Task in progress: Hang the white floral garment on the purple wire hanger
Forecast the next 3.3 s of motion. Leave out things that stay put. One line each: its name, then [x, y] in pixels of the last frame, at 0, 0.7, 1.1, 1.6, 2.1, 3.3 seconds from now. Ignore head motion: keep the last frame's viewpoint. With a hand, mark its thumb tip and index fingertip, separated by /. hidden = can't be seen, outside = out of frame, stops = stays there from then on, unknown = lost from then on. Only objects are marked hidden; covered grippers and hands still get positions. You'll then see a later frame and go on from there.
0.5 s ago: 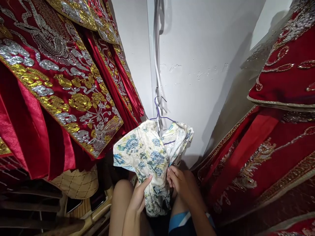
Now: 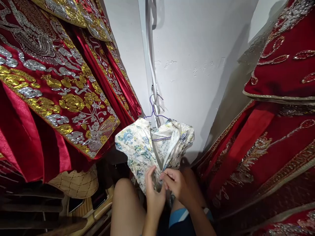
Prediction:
white floral garment: [155, 152] [158, 154] [160, 156] [157, 142] [164, 159] [162, 182]
left hand: [159, 179]/[154, 170] [164, 173]/[167, 177] [153, 133]/[153, 124] [112, 124]/[118, 124] [134, 159]/[135, 155] unknown
right hand: [162, 173]/[162, 183] [159, 125]/[157, 130] [157, 127]/[157, 133] [161, 143]/[162, 149] [173, 171]/[175, 181] [174, 156]/[175, 159]

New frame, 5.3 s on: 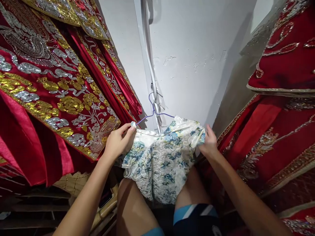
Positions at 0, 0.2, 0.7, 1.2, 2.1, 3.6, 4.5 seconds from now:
white floral garment: [161, 159] [164, 151] [127, 196] [164, 157] [151, 159] [151, 158] [159, 149]
purple wire hanger: [157, 122] [154, 116] [113, 160] [171, 118] [159, 125] stops
left hand: [133, 129]/[134, 128] [138, 122]/[132, 131] [124, 116]/[137, 137] unknown
right hand: [195, 123]/[188, 124] [202, 110]/[192, 111] [167, 147]/[162, 142] [207, 126]/[203, 129] [178, 169]/[176, 176] [166, 180]/[174, 191] [164, 137]/[163, 143]

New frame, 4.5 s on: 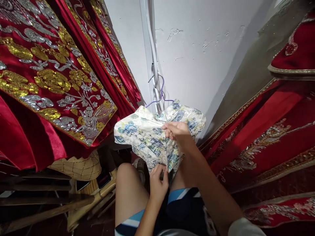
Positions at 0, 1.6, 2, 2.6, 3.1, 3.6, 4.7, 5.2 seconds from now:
white floral garment: [157, 138] [166, 168] [162, 173] [161, 166] [151, 156] [156, 152] [159, 152] [171, 142]
purple wire hanger: [161, 109] [161, 109] [161, 109] [161, 109] [161, 109] [171, 110] [168, 111] [162, 108]
left hand: [166, 169]/[167, 174] [157, 152]/[160, 153] [161, 175]/[158, 152] [129, 171]/[130, 172] [116, 148]/[118, 148] [125, 119]/[127, 124] [143, 112]/[145, 109] [132, 110]/[133, 112]

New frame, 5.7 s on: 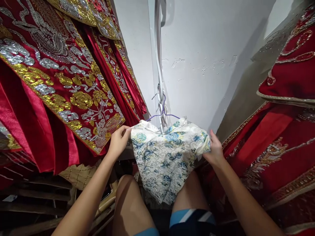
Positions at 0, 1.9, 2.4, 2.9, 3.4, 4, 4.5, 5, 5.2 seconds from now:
white floral garment: [167, 155] hidden hidden [150, 166] [157, 166] [156, 164] [157, 157] [157, 156] [155, 153]
purple wire hanger: [163, 123] hidden hidden [159, 132] stops
right hand: [204, 128]/[192, 131] [184, 185]/[168, 189] [176, 174]/[168, 184] [164, 178]/[169, 185] [164, 186]/[169, 196] [165, 189]/[169, 198] [163, 185]/[166, 194] [160, 146]/[160, 152] [160, 135]/[161, 141]

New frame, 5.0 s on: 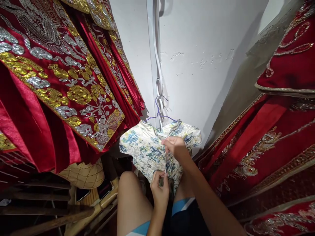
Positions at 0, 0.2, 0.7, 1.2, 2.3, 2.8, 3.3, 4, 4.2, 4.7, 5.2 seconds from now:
white floral garment: [158, 151] [157, 148] [160, 147] [162, 152] [161, 149] [168, 164] [174, 180] [167, 175] [155, 165] [157, 160] [160, 168]
purple wire hanger: [160, 126] [160, 126] [160, 126] [160, 126] [160, 126] [160, 126] [160, 126] [160, 126] [160, 126] [160, 126] [166, 129]
left hand: [166, 174]/[167, 177] [167, 172]/[168, 177] [160, 154]/[159, 151] [155, 127]/[155, 127] [133, 151]/[134, 149] [146, 155]/[147, 155] [175, 170]/[177, 165] [142, 182]/[135, 187] [130, 167]/[130, 168] [131, 152]/[132, 150] [137, 126]/[138, 124]
right hand: [162, 140]/[162, 146] [161, 129]/[162, 136] [164, 126]/[163, 132] [163, 134]/[165, 140] [168, 165]/[173, 172] [177, 178]/[183, 184] [172, 157]/[166, 169] [177, 158]/[177, 158] [167, 139]/[164, 137] [174, 140]/[177, 143] [172, 146]/[174, 149]

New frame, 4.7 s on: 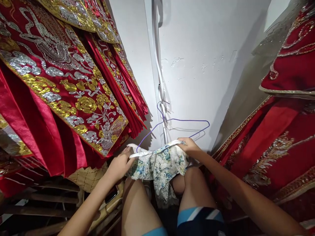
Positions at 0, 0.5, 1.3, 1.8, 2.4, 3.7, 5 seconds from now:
white floral garment: [160, 165] [164, 174] [175, 175] [161, 180] [167, 170] [169, 150] [164, 155]
purple wire hanger: [169, 132] [168, 135] [170, 135] [170, 135] [168, 134] [159, 121] [164, 132]
left hand: [135, 157]/[136, 156] [140, 132]/[141, 130] [167, 186]/[159, 192] [132, 174]/[134, 172] [143, 137]/[148, 133] [144, 129]/[139, 125] [150, 165]/[148, 158]
right hand: [178, 145]/[181, 148] [176, 152]/[178, 154] [178, 151]/[181, 153] [178, 150]/[183, 152] [183, 150]/[176, 140] unknown

